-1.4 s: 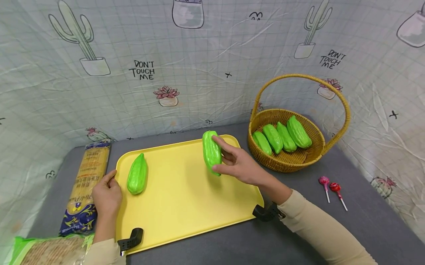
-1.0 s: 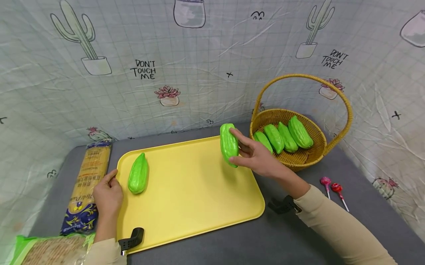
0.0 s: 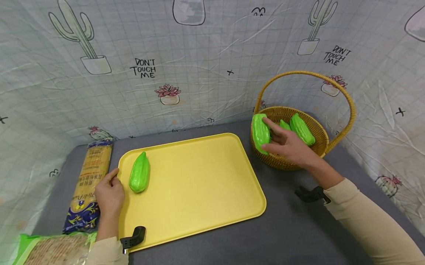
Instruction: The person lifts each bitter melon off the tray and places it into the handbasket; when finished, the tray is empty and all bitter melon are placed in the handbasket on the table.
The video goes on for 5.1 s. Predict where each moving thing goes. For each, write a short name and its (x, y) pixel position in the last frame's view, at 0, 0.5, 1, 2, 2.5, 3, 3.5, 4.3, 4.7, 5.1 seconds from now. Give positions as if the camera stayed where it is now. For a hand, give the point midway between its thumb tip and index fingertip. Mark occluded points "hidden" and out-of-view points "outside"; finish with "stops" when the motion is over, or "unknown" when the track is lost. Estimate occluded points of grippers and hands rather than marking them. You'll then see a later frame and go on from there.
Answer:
green bitter melon: (260, 133) (275, 131) (285, 130) (286, 131) (287, 133) stops
right hand: (262, 131) (277, 128) (285, 127) (285, 129) (284, 132) (286, 133) (289, 134) (287, 128) (269, 130) (231, 146)

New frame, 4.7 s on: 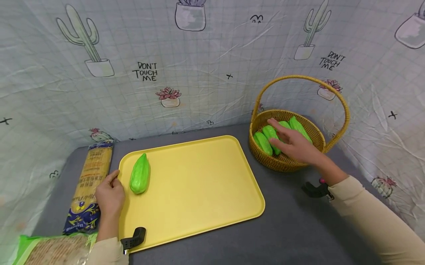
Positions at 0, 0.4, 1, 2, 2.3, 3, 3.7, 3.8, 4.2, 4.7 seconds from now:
right hand: (268, 130) (231, 146) (187, 161) (144, 168) (137, 168) (130, 170) (131, 171) (131, 170) (133, 170) (134, 172)

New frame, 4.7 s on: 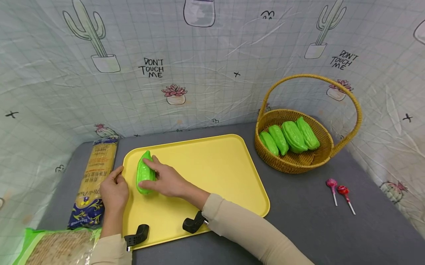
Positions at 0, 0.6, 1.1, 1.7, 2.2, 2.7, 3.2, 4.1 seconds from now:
green bitter melon: (145, 173) (158, 174) (167, 174) (184, 171) (207, 158) (232, 152) (255, 143) (277, 136)
right hand: (139, 170) (151, 171) (162, 173) (179, 170) (204, 157) (231, 151) (257, 141) (277, 132)

